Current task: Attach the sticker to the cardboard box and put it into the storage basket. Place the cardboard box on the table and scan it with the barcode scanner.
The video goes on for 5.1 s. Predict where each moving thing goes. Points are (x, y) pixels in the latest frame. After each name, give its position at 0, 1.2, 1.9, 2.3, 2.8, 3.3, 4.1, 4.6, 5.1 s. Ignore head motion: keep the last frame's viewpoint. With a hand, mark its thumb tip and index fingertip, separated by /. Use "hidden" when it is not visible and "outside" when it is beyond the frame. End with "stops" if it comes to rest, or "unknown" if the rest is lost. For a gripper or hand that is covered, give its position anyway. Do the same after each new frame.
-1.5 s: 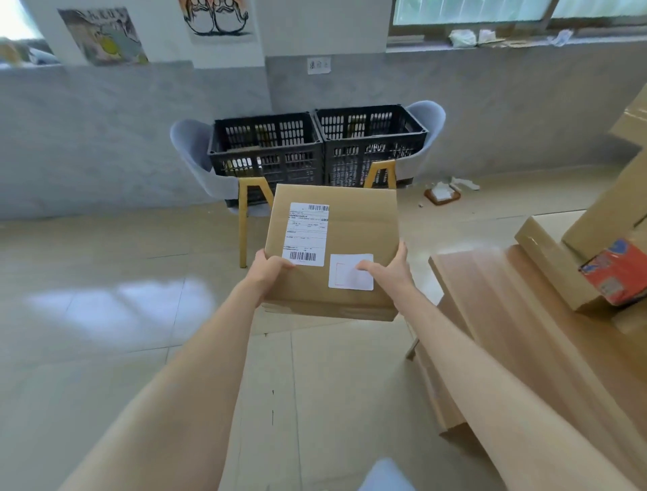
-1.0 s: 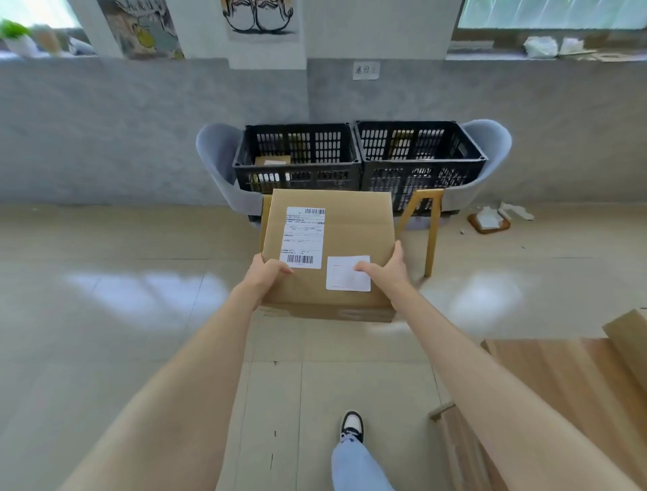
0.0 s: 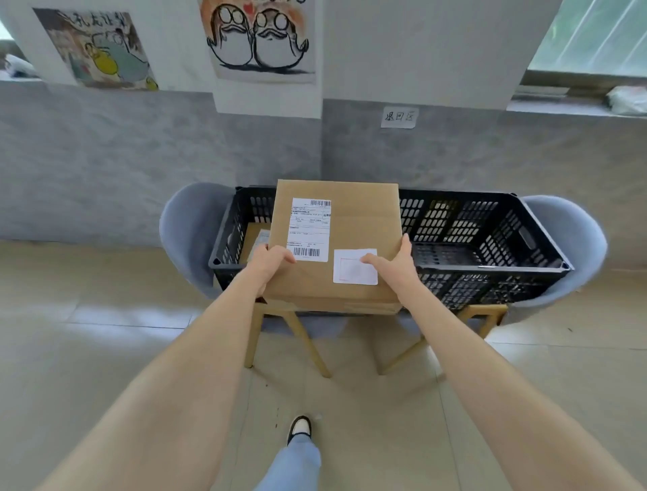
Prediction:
cardboard box with shipping label and white sticker: (336, 244) (328, 228) (333, 246) (333, 253) (332, 253) (330, 237) (330, 237) hidden hidden
left hand: (295, 258)/(275, 247) (305, 246)/(296, 239) (312, 263)/(301, 256) (310, 271)/(299, 260) (311, 271)/(300, 260) (324, 229)/(312, 217) (427, 254)/(433, 238) outside unknown
right hand: (362, 255)/(407, 233) (347, 232)/(368, 231) (348, 247)/(369, 249) (335, 252)/(357, 252) (342, 251)/(359, 252) (351, 228)/(368, 225) (469, 288)/(499, 284) outside unknown

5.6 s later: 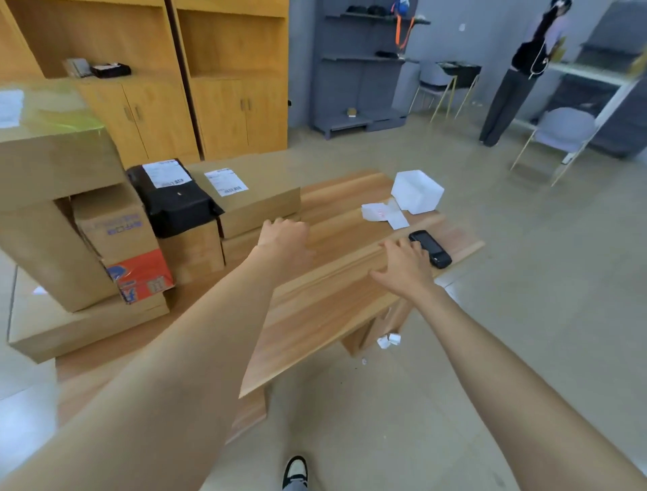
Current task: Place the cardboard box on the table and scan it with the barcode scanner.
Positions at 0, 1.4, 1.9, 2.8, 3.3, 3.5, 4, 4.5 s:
flat cardboard box with shipping label: (248, 192) (248, 192) (249, 188) (269, 172) (337, 190) (353, 220) (355, 249) (354, 249)
left hand: (311, 249)/(301, 238) (262, 190)/(241, 181) (237, 181)/(205, 189) (264, 177)/(220, 185) (339, 200)/(300, 206) (355, 232)/(321, 242) (359, 260)/(325, 269) (357, 252)/(321, 250)
right hand: (368, 269)/(381, 243) (304, 179)/(299, 163) (272, 177)/(288, 171) (296, 161)/(302, 171) (368, 187)/(367, 187) (386, 216)/(381, 216) (385, 247)/(382, 244) (391, 242)/(392, 230)

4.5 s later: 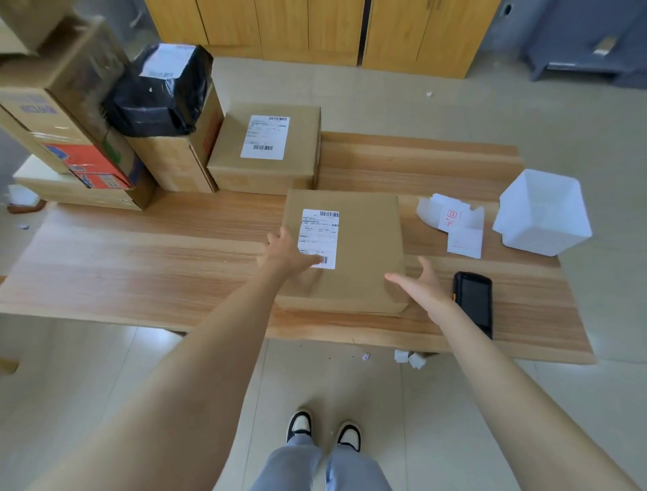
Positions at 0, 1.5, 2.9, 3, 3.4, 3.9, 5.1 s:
flat cardboard box with shipping label: (342, 251) (342, 251) (343, 240) (346, 238) (355, 230) (361, 224) (368, 221)
black handheld barcode scanner: (473, 304) (476, 307) (335, 297) (333, 301) (351, 283) (367, 273) (370, 272)
left hand: (321, 258)/(285, 229) (374, 274)/(366, 239) (315, 301)/(277, 248) (318, 297)/(277, 247) (333, 285)/(290, 244) (340, 277)/(293, 235) (348, 267)/(312, 244)
right hand: (386, 272)/(419, 254) (447, 327)/(476, 320) (339, 310)/(333, 309) (338, 315)/(333, 314) (349, 305)/(346, 289) (362, 288)/(368, 264) (358, 284)/(371, 261)

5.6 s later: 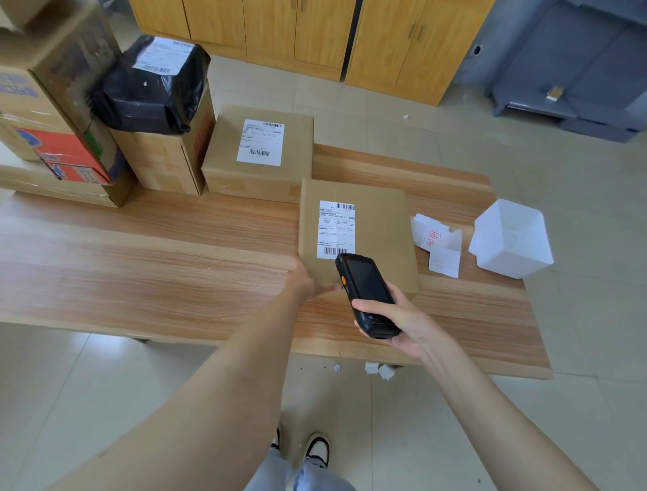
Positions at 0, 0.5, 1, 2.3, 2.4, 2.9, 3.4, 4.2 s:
black handheld barcode scanner: (368, 295) (368, 303) (370, 307) (364, 316) (366, 317) (365, 321) (365, 327) (453, 320)
left hand: (344, 286)/(302, 259) (338, 293)/(298, 256) (339, 296)/(299, 257) (337, 300)/(295, 258) (337, 300)/(295, 258) (337, 304)/(297, 259) (338, 303)/(296, 259) (337, 289)/(301, 257)
right hand: (350, 307)/(361, 279) (357, 313)/(358, 290) (364, 319)/(359, 292) (360, 331)/(361, 294) (360, 337)/(362, 297) (356, 346)/(365, 299) (356, 350)/(366, 305) (436, 331)/(457, 306)

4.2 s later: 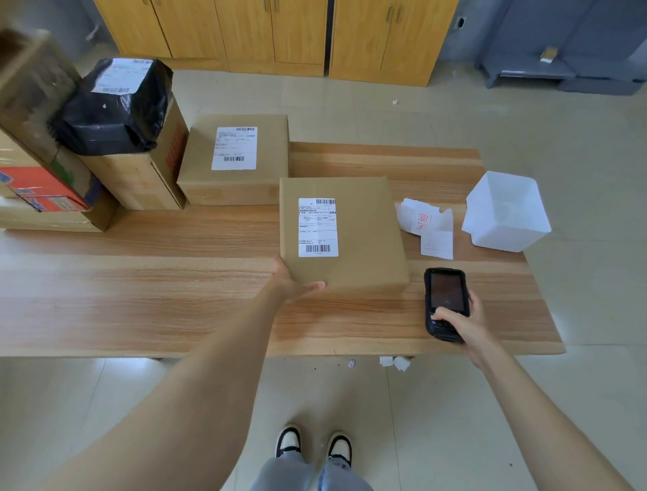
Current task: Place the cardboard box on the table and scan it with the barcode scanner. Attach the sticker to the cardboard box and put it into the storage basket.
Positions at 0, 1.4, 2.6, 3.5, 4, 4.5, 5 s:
black handheld barcode scanner: (447, 304) (434, 318) stops
white square sticker: (437, 244) (437, 244) (437, 244) (434, 247) (436, 222) (410, 181) (386, 198)
translucent sticker backing sheet: (438, 233) (438, 233) (438, 233) (437, 232) (442, 209) (415, 158) (388, 171)
left hand: (323, 286)/(286, 258) (323, 280)/(292, 259) (336, 243)/(281, 217) (405, 197)/(367, 175) (415, 190)/(384, 171) (415, 181)/(396, 174) (398, 185)/(374, 188)
right hand: (428, 317)/(449, 289) (425, 322)/(453, 305) (466, 292)/(462, 286) (445, 230)/(446, 232) (452, 205)/(448, 211) (419, 162)/(421, 165) (391, 176)/(388, 183)

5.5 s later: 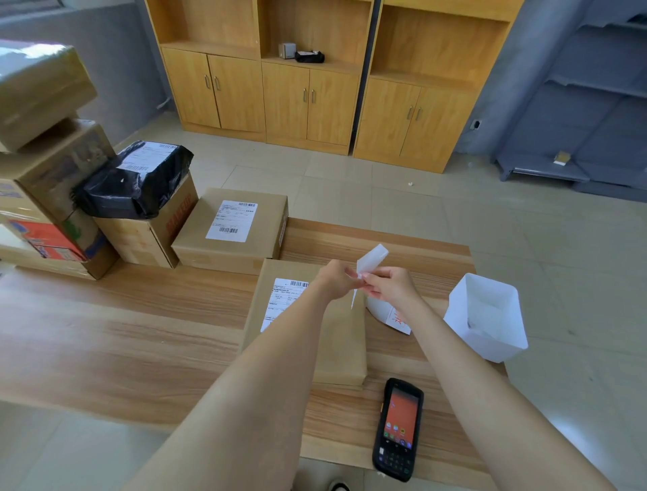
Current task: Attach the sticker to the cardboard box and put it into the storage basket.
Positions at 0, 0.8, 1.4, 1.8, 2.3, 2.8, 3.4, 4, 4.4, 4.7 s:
white square sticker: (357, 290) (357, 288) (367, 279) (366, 277) (366, 271) (371, 274) (348, 270) (340, 277) (382, 281) (405, 288)
translucent sticker backing sheet: (370, 262) (370, 258) (374, 254) (374, 252) (380, 254) (397, 252) (396, 265) (436, 273) (480, 291) (504, 303)
left hand: (367, 281)/(356, 281) (366, 272)/(356, 277) (366, 270)/(363, 274) (364, 268)/(359, 276) (353, 271)/(352, 275) (341, 271)/(344, 278) (319, 272)/(319, 279) (326, 274)/(325, 275) (370, 274)/(373, 269) (396, 279)/(399, 275)
right hand: (365, 278)/(360, 278) (364, 273)/(357, 272) (364, 271)/(365, 270) (363, 268)/(364, 265) (375, 268)/(376, 265) (396, 271)/(398, 271) (413, 272)/(414, 272) (449, 278)/(447, 275) (490, 297)/(488, 296) (517, 306)/(515, 305)

